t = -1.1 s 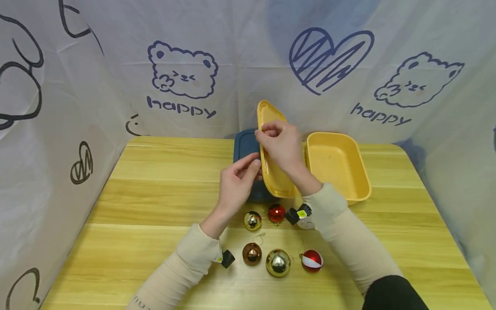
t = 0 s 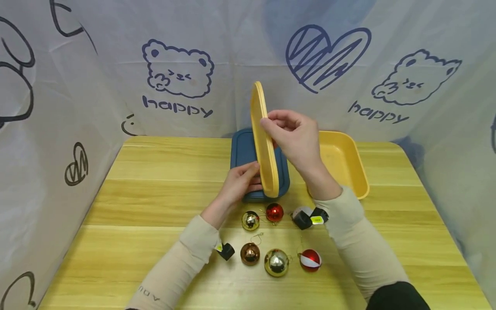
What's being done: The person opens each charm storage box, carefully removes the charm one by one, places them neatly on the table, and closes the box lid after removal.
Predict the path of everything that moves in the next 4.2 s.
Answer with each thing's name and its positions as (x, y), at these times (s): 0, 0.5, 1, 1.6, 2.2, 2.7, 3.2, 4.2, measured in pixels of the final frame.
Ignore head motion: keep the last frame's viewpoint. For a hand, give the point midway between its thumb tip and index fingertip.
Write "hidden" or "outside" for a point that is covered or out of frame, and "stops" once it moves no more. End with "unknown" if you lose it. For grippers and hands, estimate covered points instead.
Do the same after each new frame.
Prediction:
yellow plastic lid: (264, 140) (269, 140) (272, 144) (276, 149) (301, 152) (327, 155) (336, 159) (334, 163)
left hand: (258, 162) (244, 162) (241, 161) (243, 159) (270, 159) (300, 162) (310, 172) (309, 177)
right hand: (262, 122) (284, 120) (296, 128) (302, 139) (321, 141) (346, 146) (353, 151) (352, 155)

